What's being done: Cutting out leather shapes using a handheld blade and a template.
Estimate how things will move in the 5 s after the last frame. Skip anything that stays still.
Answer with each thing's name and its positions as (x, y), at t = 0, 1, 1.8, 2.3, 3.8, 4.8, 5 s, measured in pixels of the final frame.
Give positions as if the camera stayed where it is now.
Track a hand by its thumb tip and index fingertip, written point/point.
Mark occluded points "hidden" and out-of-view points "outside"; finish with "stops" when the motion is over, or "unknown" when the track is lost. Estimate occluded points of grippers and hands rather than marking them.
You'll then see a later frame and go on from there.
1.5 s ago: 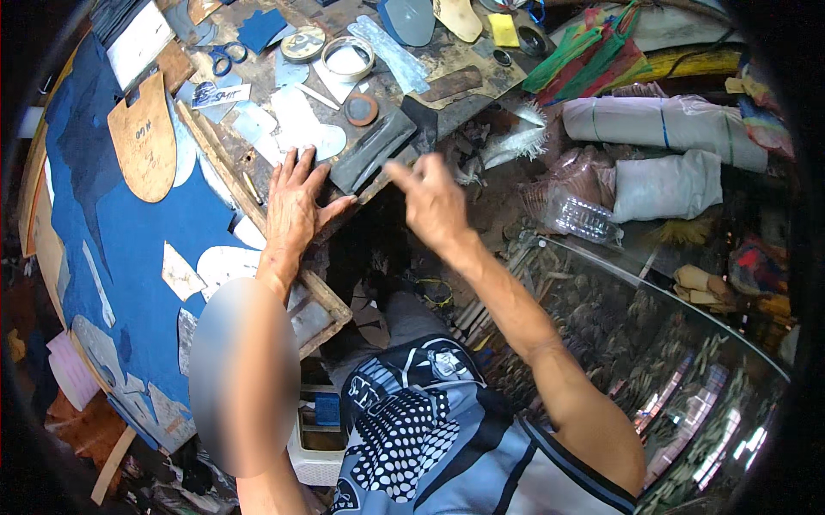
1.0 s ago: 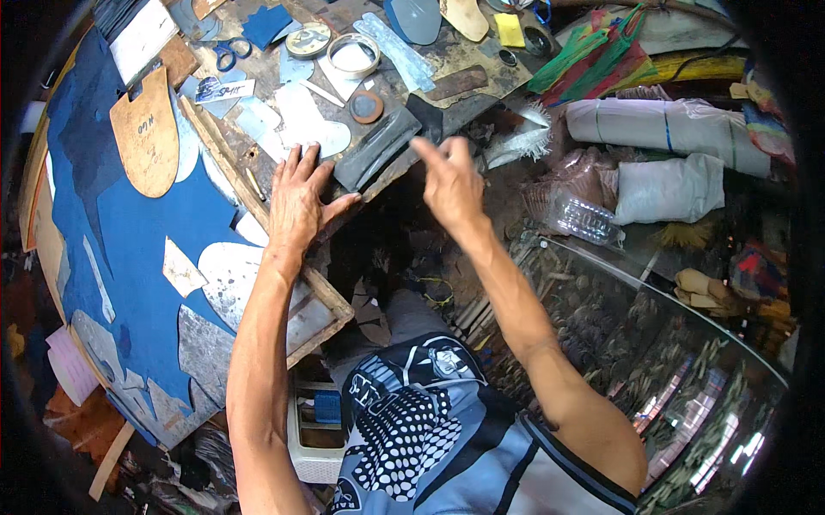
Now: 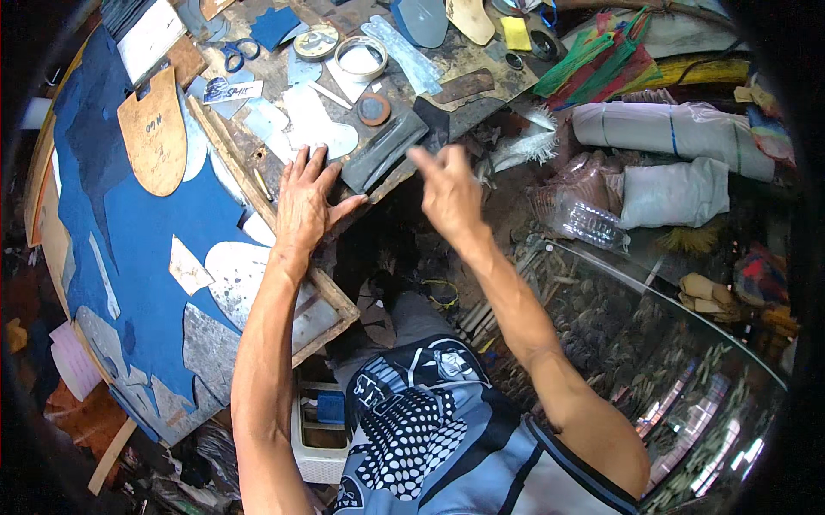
small cutting knife with brass collar: (420, 165) (410, 168) (428, 157) (426, 165) (405, 175) (465, 192) (498, 217)
left hand: (357, 199)/(334, 166) (357, 200)/(334, 165) (359, 198)/(336, 165) (359, 199)/(336, 164) (363, 200)/(338, 163) (381, 203)/(357, 170) (411, 206)/(386, 170)
right hand: (432, 170)/(415, 150) (428, 173)/(412, 152) (431, 174)/(414, 156) (430, 174)/(425, 147) (415, 180)/(410, 155) (465, 186)/(461, 171) (494, 206)/(496, 185)

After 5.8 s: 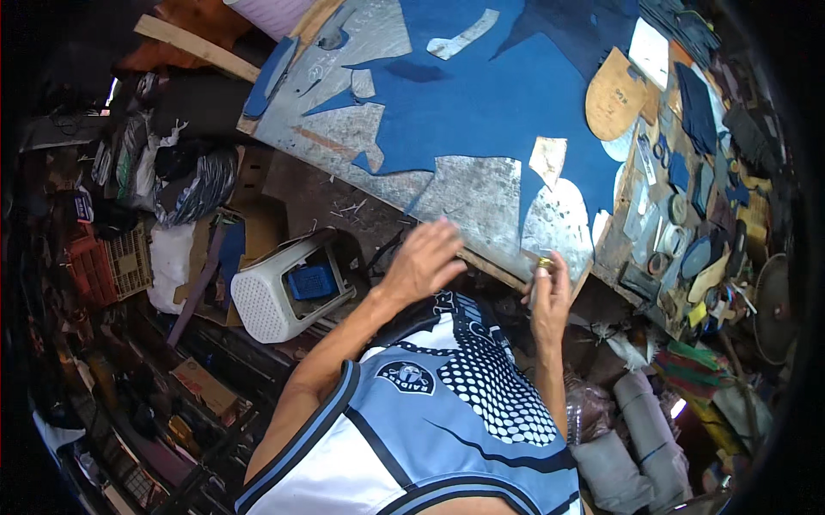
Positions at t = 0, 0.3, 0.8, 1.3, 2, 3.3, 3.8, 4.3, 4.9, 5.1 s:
small cutting knife with brass collar: (540, 273) (474, 251) (482, 239) (504, 224) (475, 178) (428, 169) (430, 178) (428, 178) (425, 188) (471, 180)
curved metal template: (465, 37) (465, 37) (465, 37) (462, 34) (428, 128) (404, 121) (405, 122) (403, 120) (406, 125) (398, 117)
left hand: (460, 267)/(457, 241) (398, 191)/(388, 171) (413, 108)/(406, 96) (444, 54)/(436, 39) (412, 147)/(409, 136) (401, 134)/(386, 98) (400, 134)/(386, 97) (401, 132)/(386, 96) (402, 137)/(393, 106) (395, 124)/(387, 97)
right hand: (545, 271)/(549, 253) (477, 261)/(482, 240) (478, 248)/(487, 229) (501, 229)/(507, 211) (453, 175)/(454, 170) (425, 171)/(428, 149) (424, 184)/(429, 158) (407, 184)/(429, 152) (412, 182)/(431, 155) (452, 153)/(464, 155)

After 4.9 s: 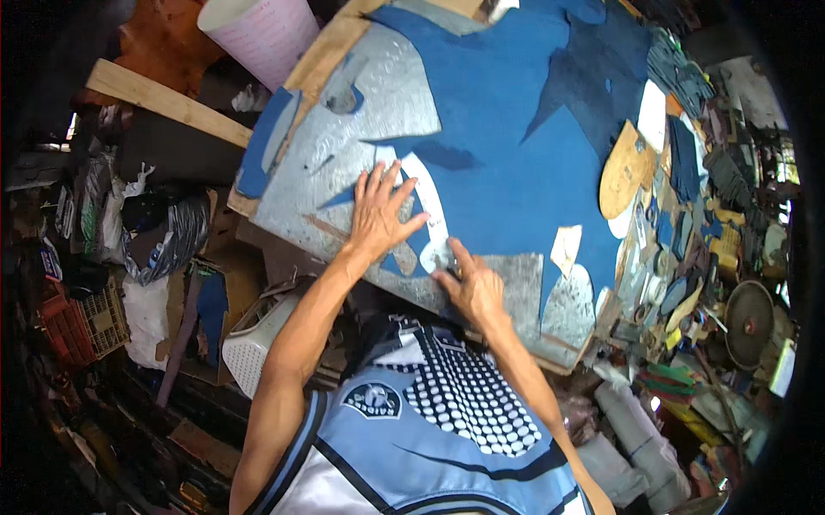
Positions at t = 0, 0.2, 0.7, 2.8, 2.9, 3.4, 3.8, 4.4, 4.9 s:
small cutting knife with brass collar: (451, 272) (500, 267) (422, 186) (427, 202) (429, 212) (435, 250) (436, 251) (434, 258) (419, 268)
left hand: (423, 214)/(412, 177) (418, 202)/(407, 168) (472, 116)/(434, 136) (418, 207)/(428, 183) (419, 207)/(428, 184) (418, 208)/(424, 185) (429, 222)/(426, 184) stops
right hand: (439, 266)/(454, 235) (483, 242)/(488, 236) (426, 196)/(424, 177) (433, 209)/(433, 194) (435, 220)/(435, 205) (440, 257)/(442, 243) (439, 260)/(443, 245) (434, 264)/(441, 252) (416, 267)/(430, 258)

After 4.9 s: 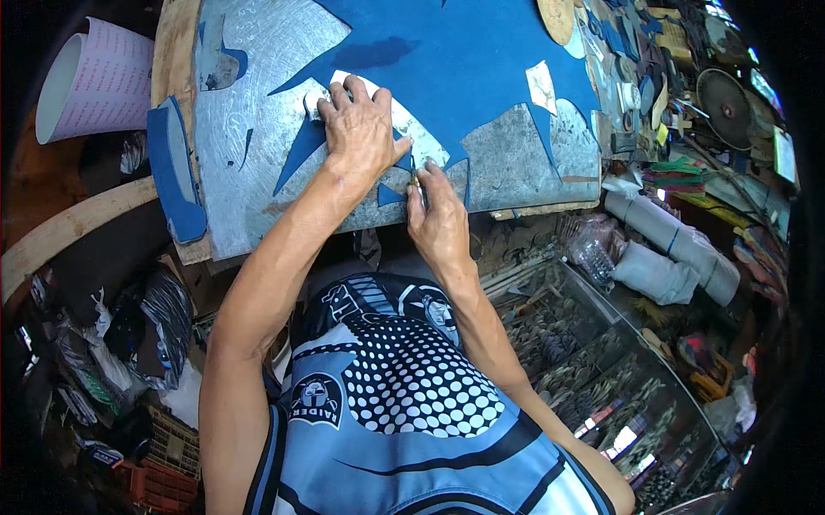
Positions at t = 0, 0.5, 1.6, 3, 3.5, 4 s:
small cutting knife with brass collar: (418, 188) (421, 193) (423, 186) (449, 186) (450, 180) (448, 174)
left hand: (402, 139)/(373, 99) (404, 139)/(375, 99) (399, 156)/(367, 106) (409, 166)/(368, 98) (412, 168)/(369, 101) unknown
right hand: (415, 189)/(423, 171) (419, 198)/(426, 181) (436, 195)/(428, 176) (460, 191)/(446, 176) (467, 185)/(449, 173) (475, 177)/(453, 169)

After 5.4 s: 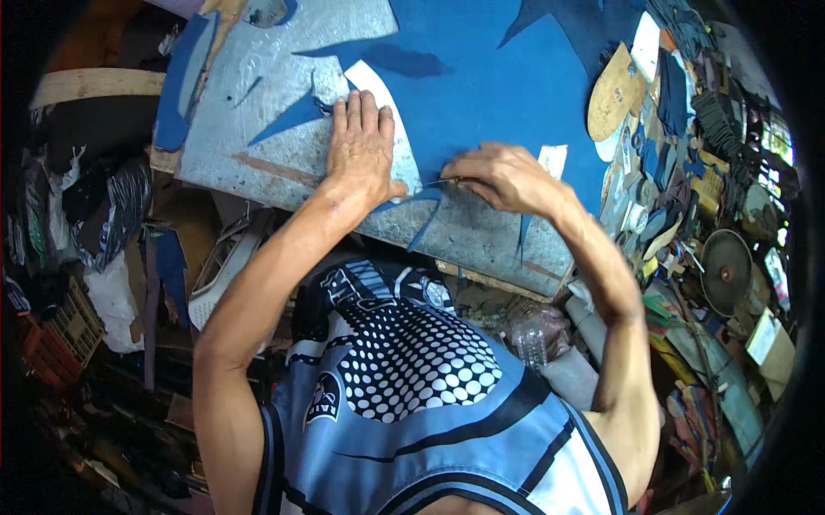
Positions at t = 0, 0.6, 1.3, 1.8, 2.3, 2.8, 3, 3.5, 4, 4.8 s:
small cutting knife with brass collar: (455, 182) (388, 83) (389, 86) (431, 191) (468, 189) (387, 59) (383, 61) (382, 65) (379, 66) (394, 54)
right hand: (460, 182)/(446, 171) (395, 88)/(391, 68) (397, 91)/(394, 75) (432, 198)/(434, 179) (464, 198)/(464, 178) (386, 63)/(374, 56) (386, 63)/(376, 57) (385, 67)/(374, 61) (385, 67)/(372, 61) (399, 53)/(386, 49)

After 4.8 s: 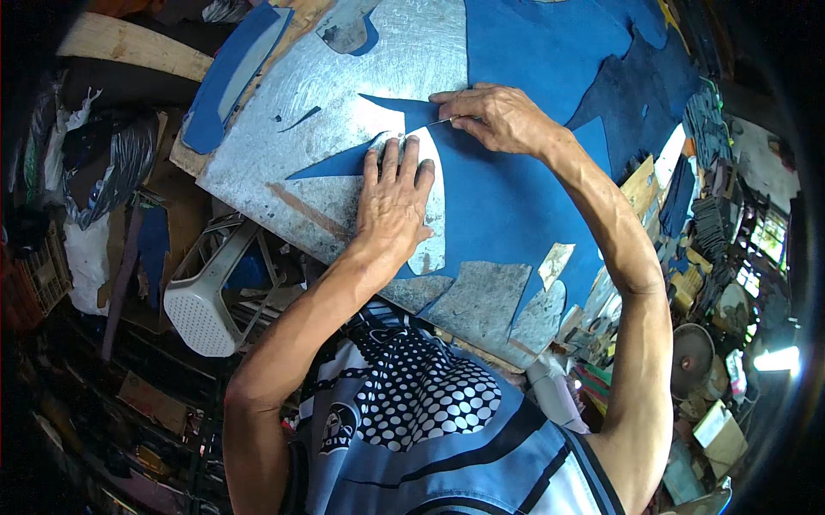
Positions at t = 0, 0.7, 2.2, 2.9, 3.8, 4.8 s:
small cutting knife with brass collar: (451, 121) (469, 262) (416, 278) (420, 263) (490, 250) (506, 253)
curved metal template: (437, 197) (437, 197) (437, 197) (440, 207) (514, 191) (524, 190)
curved blue leather cutout: hidden hidden hidden hidden (428, 171) (250, 78)
jagged blue leather offcut: (342, 162) (342, 162) (342, 162) (364, 235) (397, 267) (397, 267)
left hand: (428, 229)/(428, 163) (423, 236)/(439, 197) (437, 248)/(453, 198) (333, 246)/(339, 232) (420, 176)/(393, 146) (248, 112)/(258, 92)
right hand: (457, 122)/(445, 113) (466, 269)/(476, 246) (416, 272)/(429, 272) (417, 254)/(453, 247) (502, 221)/(499, 216) (519, 226)/(518, 222)

